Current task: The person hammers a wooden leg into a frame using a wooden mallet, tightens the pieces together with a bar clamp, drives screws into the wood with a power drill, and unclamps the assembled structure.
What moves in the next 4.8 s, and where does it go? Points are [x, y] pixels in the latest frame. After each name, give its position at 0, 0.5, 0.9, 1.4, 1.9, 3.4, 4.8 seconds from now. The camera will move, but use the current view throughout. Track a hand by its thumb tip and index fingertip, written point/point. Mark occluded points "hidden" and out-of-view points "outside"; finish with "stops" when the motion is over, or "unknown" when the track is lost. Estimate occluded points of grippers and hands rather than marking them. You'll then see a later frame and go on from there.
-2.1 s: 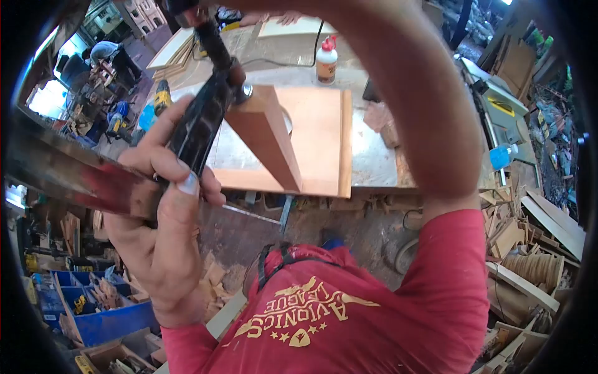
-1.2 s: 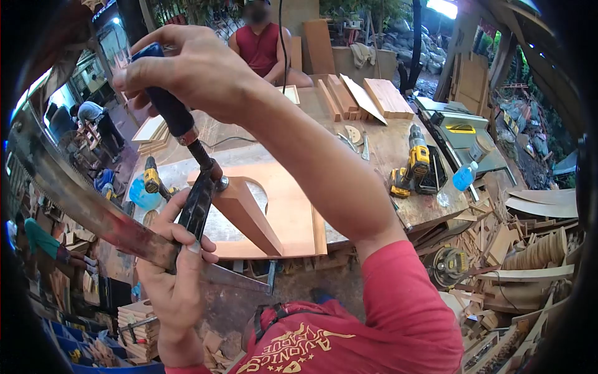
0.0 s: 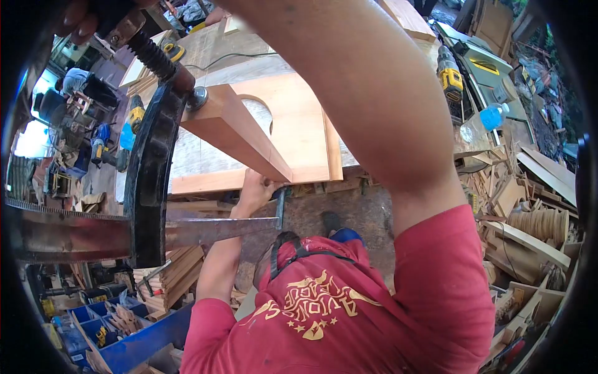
long metal bar clamp with blue handle: [145, 234] [137, 234] [132, 242] [136, 235] [135, 232] [136, 235] [125, 237]
left hand: [282, 186]/[279, 170] [281, 183]/[277, 173] [290, 186]/[281, 162] [292, 183]/[286, 170] [290, 184]/[284, 172] [288, 185]/[285, 172] [74, 308]/[31, 147]

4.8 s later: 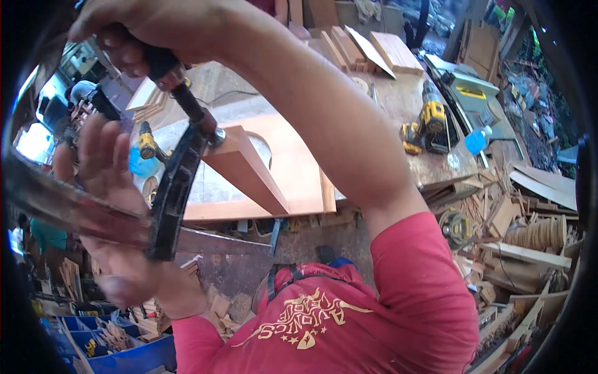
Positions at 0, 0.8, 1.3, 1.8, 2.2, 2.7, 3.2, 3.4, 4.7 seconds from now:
long metal bar clamp with blue handle: [159, 232] [160, 228] [172, 229] [182, 229] [184, 229] [185, 225] [186, 229] [187, 228] [182, 227]
left hand: [109, 276]/[73, 144] [114, 205]/[99, 135] unknown
right hand: [90, 17]/[86, 32] [75, 44]/[82, 46] unknown

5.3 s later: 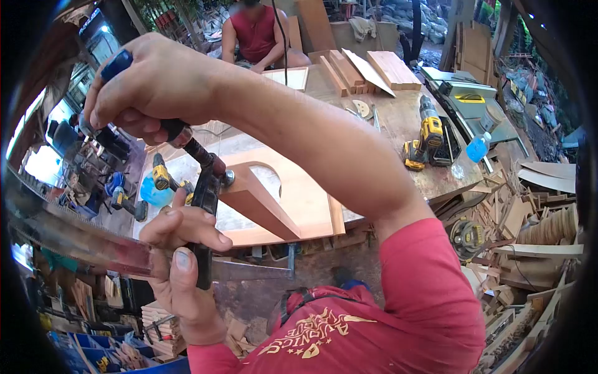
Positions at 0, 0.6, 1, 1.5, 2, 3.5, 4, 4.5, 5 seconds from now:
long metal bar clamp with blue handle: [198, 262] [196, 264] [192, 265] [189, 276] [178, 165] [227, 69] [226, 71] [233, 76] [227, 82]
wooden frame with attached leg: [285, 201] [285, 201] [285, 201] [291, 197] [309, 204] [273, 155] [279, 155] [273, 158] [269, 165]
left hand: [185, 259]/[170, 198] [162, 275]/[135, 193] [279, 261]/[272, 249] [284, 262]/[293, 263] [274, 250]/[283, 253] [249, 121]/[245, 123] [263, 130]/[253, 112] [259, 136]/[256, 118] [255, 136]/[253, 119]
right hand: [99, 125]/[97, 126] [110, 101]/[130, 93] [296, 174]/[297, 167] [328, 250]/[316, 235] [340, 249]/[327, 233] [313, 142]/[309, 120] [306, 148]/[305, 119] [306, 149]/[305, 122] [303, 151]/[304, 127]

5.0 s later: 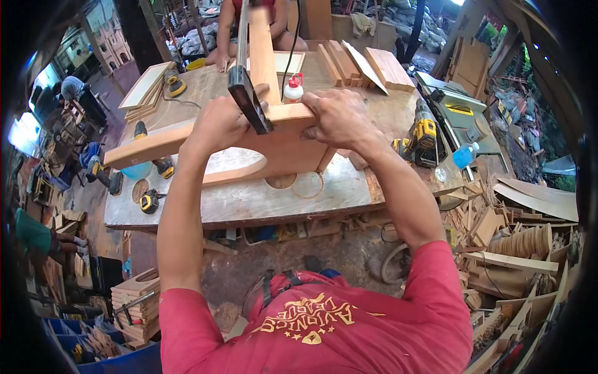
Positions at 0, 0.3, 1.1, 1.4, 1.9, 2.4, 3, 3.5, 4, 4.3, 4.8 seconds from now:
long metal bar clamp with blue handle: [242, 47] [243, 36] [245, 33] [241, 37] [229, 45] [227, 51] [225, 56] [234, 53] [257, 48] [261, 49] [238, 52]
wooden frame with attached leg: [276, 140] [274, 145] [272, 141] [281, 143] [280, 146] [287, 149] [281, 147] [272, 148] [250, 158] [253, 164] [274, 159]
left hand: [263, 109]/[261, 91] [261, 107]/[257, 94] [262, 105]/[252, 89] [266, 98]/[244, 84] [286, 100]/[270, 79] [287, 99]/[264, 85] [274, 121]/[249, 81] [161, 151]/[130, 127] [213, 227]/[228, 227] [268, 233]/[257, 231] [196, 110]/[189, 98]
right hand: [310, 131]/[313, 107] [307, 134]/[313, 109] [303, 140]/[308, 104] [315, 128]/[314, 111] [311, 149]/[315, 124] [313, 152]/[314, 123] [314, 147]/[315, 122] [313, 153]/[315, 123] [303, 162]/[303, 128] [299, 169]/[301, 142] [311, 163]/[317, 132]

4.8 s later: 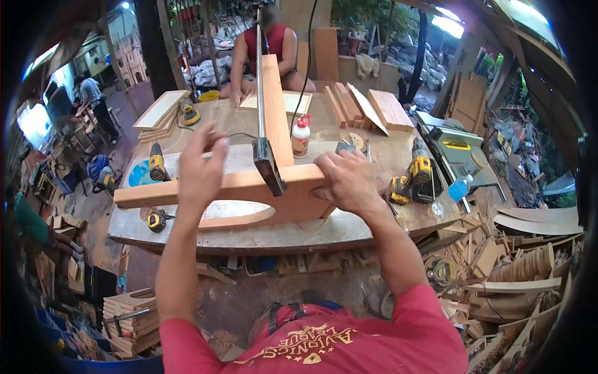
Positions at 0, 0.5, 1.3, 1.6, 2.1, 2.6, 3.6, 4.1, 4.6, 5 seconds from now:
long metal bar clamp with blue handle: [260, 93] [248, 82] [247, 77] [238, 92] [242, 87] [239, 101] [259, 96] [257, 102] stops
wooden frame with attached leg: [285, 189] [273, 183] [291, 195] [291, 194] [295, 190] [287, 189] [288, 187] [289, 192] stops
thin pale pencil: [436, 181] [436, 181] [435, 179] [433, 177] [435, 174] [426, 213] [293, 207] [292, 211] stops
left hand: [224, 139]/[216, 128] [289, 132]/[281, 131] [284, 136]/[271, 122] [290, 135]/[272, 125] [295, 133]/[275, 124] [287, 135]/[269, 124] [297, 135]/[273, 132] [297, 139]/[276, 137] [292, 138]/[275, 134] [298, 141]/[279, 137]
right hand: [317, 194]/[322, 167] [339, 195]/[344, 178] [423, 188]/[424, 191] [423, 191]/[425, 191] [431, 184]/[432, 185] [425, 213]/[429, 208] [294, 213]/[297, 208] [291, 216]/[295, 212] [294, 222]/[296, 218] [296, 222]/[299, 219]

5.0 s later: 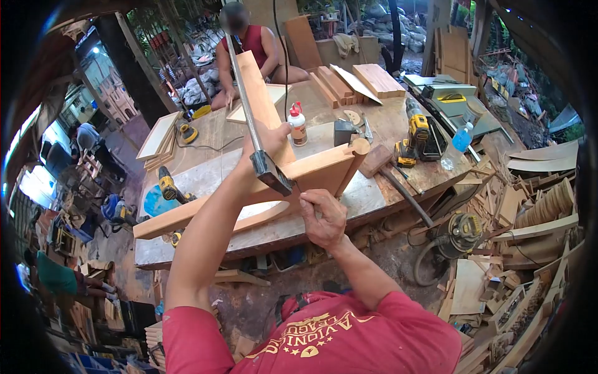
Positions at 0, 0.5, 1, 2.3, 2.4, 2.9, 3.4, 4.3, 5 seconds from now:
long metal bar clamp with blue handle: [244, 103] [245, 103] [249, 105] [256, 111] [254, 109] [267, 93] [290, 66] [275, 108] [245, 86]
wooden frame with attached leg: [294, 176] [295, 174] [295, 174] [294, 176] [291, 175] [285, 191] [288, 200] [278, 180] [299, 178]
gray and black cordless drill: [125, 215] [125, 215] [125, 215] [125, 215] [125, 215] [125, 215] [129, 216] [125, 286] [346, 243]
thin pale pencil: [301, 193] [300, 191] [299, 188] [305, 192] [329, 179] hidden hidden hidden hidden
left hand: [290, 125]/[272, 127] [287, 127]/[272, 127] [289, 125]/[262, 120] [288, 126]/[256, 119] [290, 126]/[260, 119] [203, 154]/[198, 136] [125, 208]/[115, 210] [122, 288]/[115, 290] [347, 260]/[342, 230]
right hand: [305, 199]/[306, 195] [303, 194]/[306, 190] [301, 193]/[300, 197] [312, 191]/[309, 184] [315, 162]/[311, 154] [303, 172]/[304, 162] [310, 167]/[312, 162] [304, 160]/[300, 149] [295, 162]/[291, 126]

